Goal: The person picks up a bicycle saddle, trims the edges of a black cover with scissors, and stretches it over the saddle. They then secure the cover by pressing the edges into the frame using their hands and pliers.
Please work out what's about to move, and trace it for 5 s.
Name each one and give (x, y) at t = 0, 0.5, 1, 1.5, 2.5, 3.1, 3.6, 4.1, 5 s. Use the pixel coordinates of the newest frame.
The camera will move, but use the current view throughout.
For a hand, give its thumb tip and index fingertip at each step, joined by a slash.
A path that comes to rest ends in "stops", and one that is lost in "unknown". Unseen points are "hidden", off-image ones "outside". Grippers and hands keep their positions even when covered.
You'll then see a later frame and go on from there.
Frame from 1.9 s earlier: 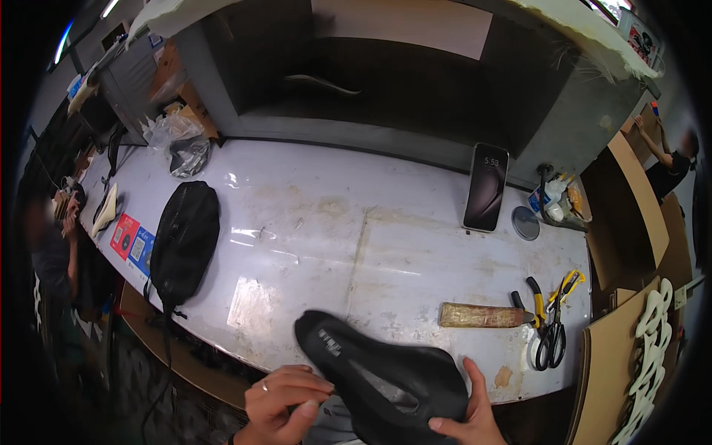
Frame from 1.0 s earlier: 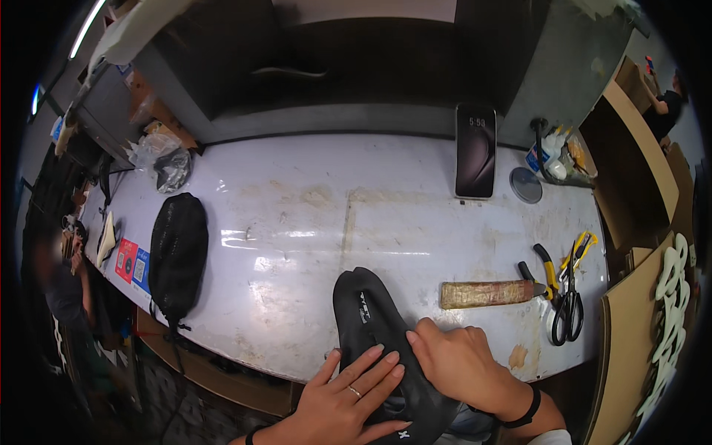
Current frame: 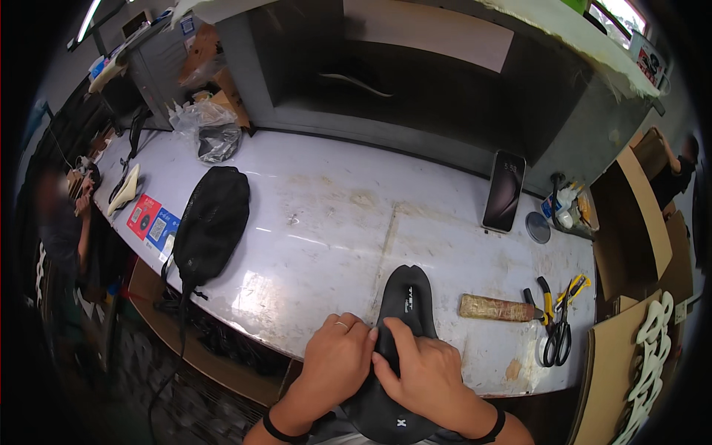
bicycle saddle with black cover: (400, 350) (399, 353) (402, 354) (405, 360) (408, 353) (396, 353) (401, 358) (402, 358) (392, 363)
left hand: (373, 334)/(365, 337) (384, 334)/(364, 346) (382, 346)/(370, 353) (385, 343)/(375, 345) (385, 395)/(385, 372) (395, 424)/(392, 409) (374, 407)/(373, 390) (374, 411)/(380, 399) (335, 420)/(329, 413)
right hand: (386, 357)/(392, 326) (409, 360)/(420, 308) (410, 361)/(423, 308) (410, 368)/(423, 319) (408, 370)/(415, 342) (399, 374)/(414, 374) (411, 382)/(427, 383) (409, 383)/(425, 383) (401, 376)/(400, 357)

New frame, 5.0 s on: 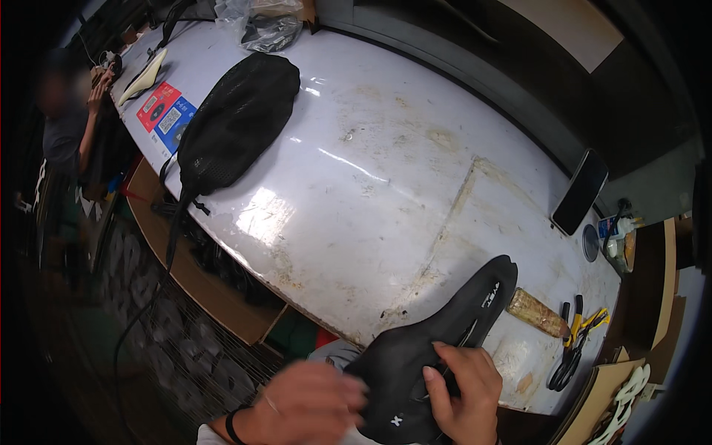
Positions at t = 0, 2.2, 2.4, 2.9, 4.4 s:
left hand: (351, 413)/(351, 408) (375, 411)/(404, 394) (373, 411)/(404, 394) (372, 410)/(401, 393) (379, 357)/(382, 335)
right hand: (436, 368)/(444, 347) (479, 335)/(489, 325) (478, 336)/(485, 326) (477, 339)/(481, 332) (559, 360)/(570, 349)

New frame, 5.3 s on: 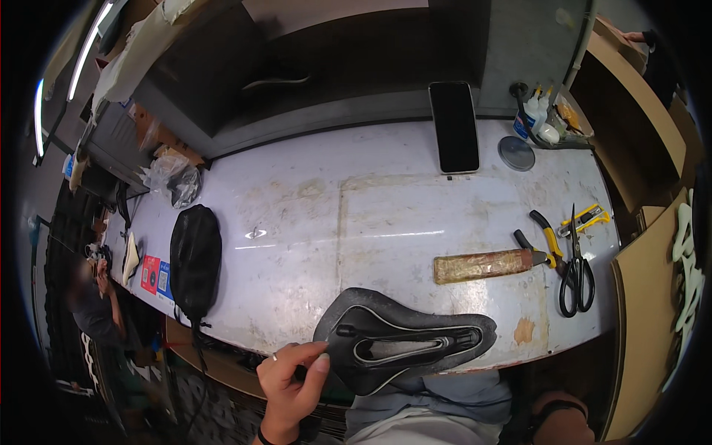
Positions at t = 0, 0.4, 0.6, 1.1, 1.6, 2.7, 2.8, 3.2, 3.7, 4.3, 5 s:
bicycle saddle with black cover: (395, 343) (393, 339) (399, 339) (410, 344) (412, 343) (397, 343) (393, 343) (388, 343) (396, 342) (403, 344) (397, 346)
yellow and black handled pliers: (542, 241) (542, 241) (537, 235) (602, 267) (559, 361) hidden hidden (442, 375) (467, 364) (464, 364) (456, 364)
left hand: (323, 356)/(319, 345) (396, 378)/(392, 343) (414, 371)/(414, 330) (437, 375)/(435, 337) (444, 379)/(446, 333) (430, 368)/(441, 341) (431, 368)/(440, 341) (434, 369)/(444, 339) (450, 379)/(450, 347) (450, 383)/(440, 366) (451, 380)/(440, 369)

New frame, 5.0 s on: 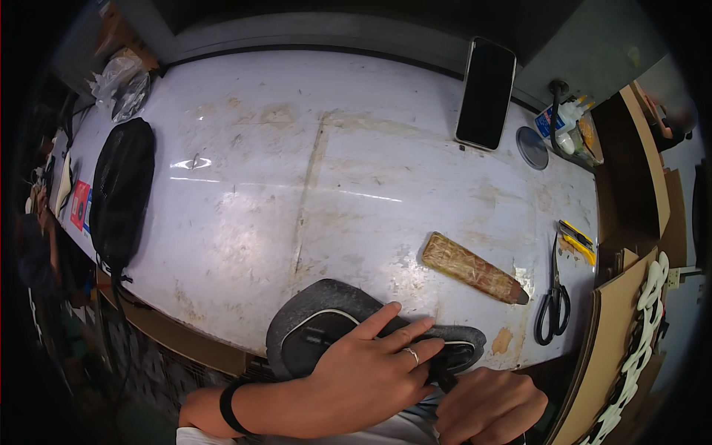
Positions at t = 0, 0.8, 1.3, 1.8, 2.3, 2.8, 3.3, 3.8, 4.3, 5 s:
bicycle saddle with black cover: (362, 339) (364, 337) (363, 338) (360, 338) (363, 337) (369, 333) (370, 332) stops
yellow and black handled pliers: (447, 383) (460, 377) (459, 375) (452, 380) (463, 383) (479, 368) (473, 370) (485, 361) (483, 360) (494, 379)
left hand: (426, 390)/(411, 374) (417, 396)/(418, 366) (417, 395)/(416, 366) (414, 396)/(413, 378) (418, 389)/(418, 366) (427, 385)/(421, 357) (418, 385)/(417, 359) (417, 386)/(419, 354) (414, 387)/(417, 354) (416, 385)/(430, 349)
right hand: outside/(487, 437) outside/(501, 425) outside/(507, 418) outside/(494, 422) outside/(516, 420) (594, 385)/(533, 393) (574, 423)/(518, 406) (599, 351)/(540, 370) (604, 365)/(539, 381) outside/(533, 423)

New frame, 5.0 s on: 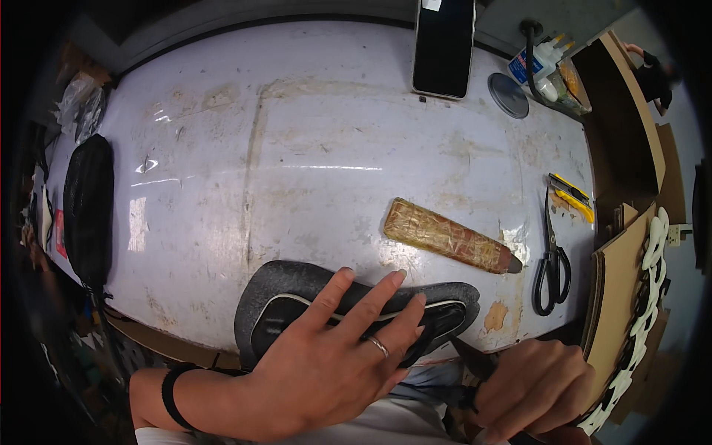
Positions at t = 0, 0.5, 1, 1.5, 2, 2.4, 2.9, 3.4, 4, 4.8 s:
bicycle saddle with black cover: (345, 317) (349, 317) (369, 326) (359, 312) (367, 325) (366, 325) (370, 336) (378, 333) stops
yellow and black handled pliers: (487, 369) (528, 349) (537, 359) (539, 360) (490, 377) (491, 378) (493, 380) (509, 380) (473, 380) (466, 370)
left hand: (400, 377)/(412, 335) (401, 374)/(411, 334) (355, 391)/(356, 361) (367, 375)/(341, 336) (378, 368)/(392, 315) (394, 367)/(394, 314) (402, 377)/(407, 328) (420, 382)/(416, 351) (420, 378)/(415, 361) (419, 377)/(413, 356)
right hand: outside/(535, 421) (601, 415)/(556, 392) (583, 406)/(542, 379) (584, 403)/(542, 378) outside/(508, 427) outside (612, 375)/(542, 394) (609, 356)/(536, 386) (581, 434)/(521, 413) (609, 406)/(526, 411)

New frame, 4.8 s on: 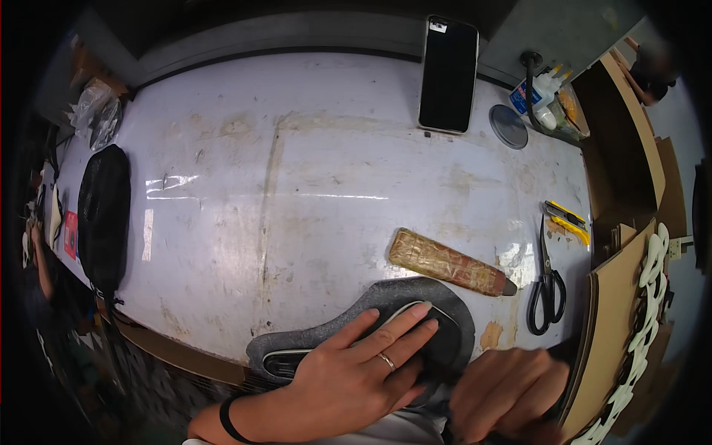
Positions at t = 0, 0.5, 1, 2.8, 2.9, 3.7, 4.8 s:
bicycle saddle with black cover: (378, 345) (375, 343) (378, 344) (387, 345) (386, 345) (384, 346) (370, 363)
yellow and black handled pliers: (458, 382) (454, 374) (449, 383) (454, 383) (453, 383) (458, 377) (527, 356)
left hand: (418, 390)/(412, 370) (414, 390)/(414, 368) (418, 394)/(410, 369) (411, 396)/(416, 359) (411, 396)/(417, 359) (414, 393)/(422, 360) outside/(357, 407)
right hand: (591, 415)/(515, 420) (559, 444)/(506, 421) outside/(487, 437) outside/(488, 434) outside/(489, 432) outside/(491, 430) (552, 392)/(561, 310)

